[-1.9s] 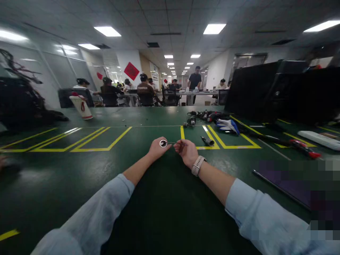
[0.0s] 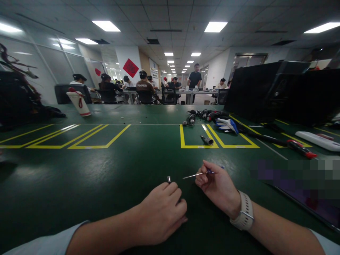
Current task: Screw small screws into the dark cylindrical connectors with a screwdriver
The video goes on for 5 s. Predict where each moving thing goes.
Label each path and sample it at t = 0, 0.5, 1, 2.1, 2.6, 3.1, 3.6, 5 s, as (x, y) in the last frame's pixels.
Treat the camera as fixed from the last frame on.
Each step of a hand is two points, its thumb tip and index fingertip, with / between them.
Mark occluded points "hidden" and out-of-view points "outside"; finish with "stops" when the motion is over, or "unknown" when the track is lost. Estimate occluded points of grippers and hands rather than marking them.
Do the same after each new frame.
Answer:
dark cylindrical connector: (169, 181) (169, 179) (171, 183) (164, 169) (170, 172) (172, 172) (171, 176) (170, 175)
purple-handled screwdriver: (202, 173) (200, 169) (202, 184) (202, 184) (196, 179) (195, 189) (192, 194) (201, 196)
left hand: (185, 220)/(181, 212) (188, 222)/(185, 206) (171, 173)/(174, 181) (167, 165)/(168, 167) (169, 169)/(173, 162) (173, 177)/(174, 164) (175, 173)/(175, 168) (175, 173)/(176, 168)
right hand: (202, 161)/(206, 171) (203, 160)/(200, 165) (192, 172)/(196, 192) (192, 172)/(190, 186) (195, 175)/(185, 176) (187, 188)/(177, 184) (184, 194)/(172, 188) (191, 190)/(182, 202)

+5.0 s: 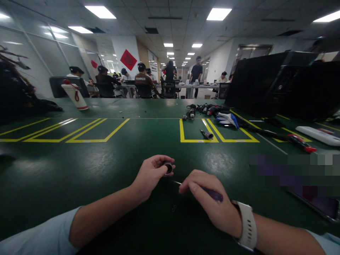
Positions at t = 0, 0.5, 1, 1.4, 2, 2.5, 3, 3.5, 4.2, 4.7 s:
dark cylindrical connector: (168, 168) (168, 169) (169, 169) (169, 170) (174, 178) (179, 188) (174, 180) (175, 176) (171, 172) (171, 172)
purple-handled screwdriver: (200, 190) (201, 193) (202, 191) (205, 186) (203, 184) (205, 178) (206, 177) (202, 187) (204, 198) (201, 191)
left hand: (173, 166)/(174, 161) (172, 167)/(173, 161) (172, 169)/(173, 161) (172, 169)/(174, 162) (176, 177)/(179, 169) (182, 191)/(185, 179) (177, 179)/(179, 170) (177, 179)/(179, 166) (175, 174)/(176, 163) (175, 175)/(176, 163)
right hand: (189, 183)/(180, 195) (186, 181)/(189, 208) (187, 179)/(190, 204) (190, 174)/(193, 197) (191, 171)/(192, 192) (192, 166)/(192, 185) (195, 162)/(198, 182) (189, 178)/(195, 196) (191, 183)/(199, 213) (186, 180)/(195, 204)

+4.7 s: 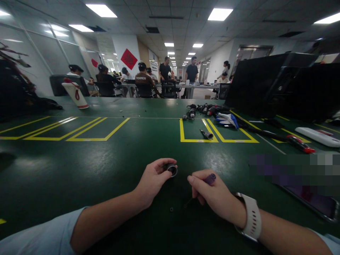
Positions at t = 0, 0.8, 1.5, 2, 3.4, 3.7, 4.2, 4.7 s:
purple-handled screwdriver: (201, 188) (197, 191) (195, 197) (194, 199) (207, 183) (198, 183) (196, 190) (197, 197)
right hand: (187, 177)/(195, 200) (188, 188)/(185, 195) (184, 193)/(183, 197) (182, 196)/(183, 200) (199, 173)/(195, 189) (189, 178)/(184, 186) (187, 187)/(184, 194) (186, 193)/(182, 196)

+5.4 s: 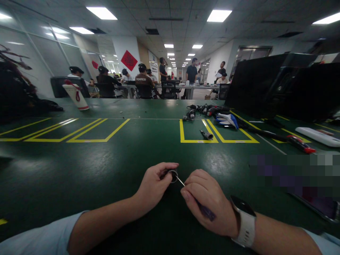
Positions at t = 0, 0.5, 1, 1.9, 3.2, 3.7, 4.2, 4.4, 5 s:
dark cylindrical connector: (173, 176) (148, 142) (148, 133) (155, 142) (157, 144) stops
purple-handled screwdriver: (196, 199) (193, 158) (178, 139) (172, 141) stops
left hand: (173, 174)/(179, 166) (153, 146)/(150, 133) (155, 134)/(149, 132) (163, 145)/(158, 145) (163, 147)/(159, 147) (164, 147)/(160, 147) (162, 146)/(159, 147) (159, 145)/(158, 146) (159, 146)/(159, 147)
right hand: (185, 193)/(182, 199) (186, 154)/(183, 161) (173, 135)/(173, 139) (174, 137)/(170, 141) (172, 134)/(169, 141) (167, 139)/(166, 147) stops

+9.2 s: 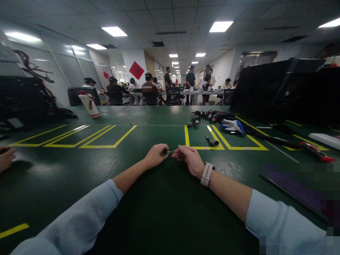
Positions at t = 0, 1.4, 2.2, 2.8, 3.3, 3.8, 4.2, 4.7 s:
right hand: (179, 145)/(176, 152) (179, 146)/(176, 153) (179, 145)/(176, 153) (175, 149)/(176, 152) (175, 151)/(175, 153) stops

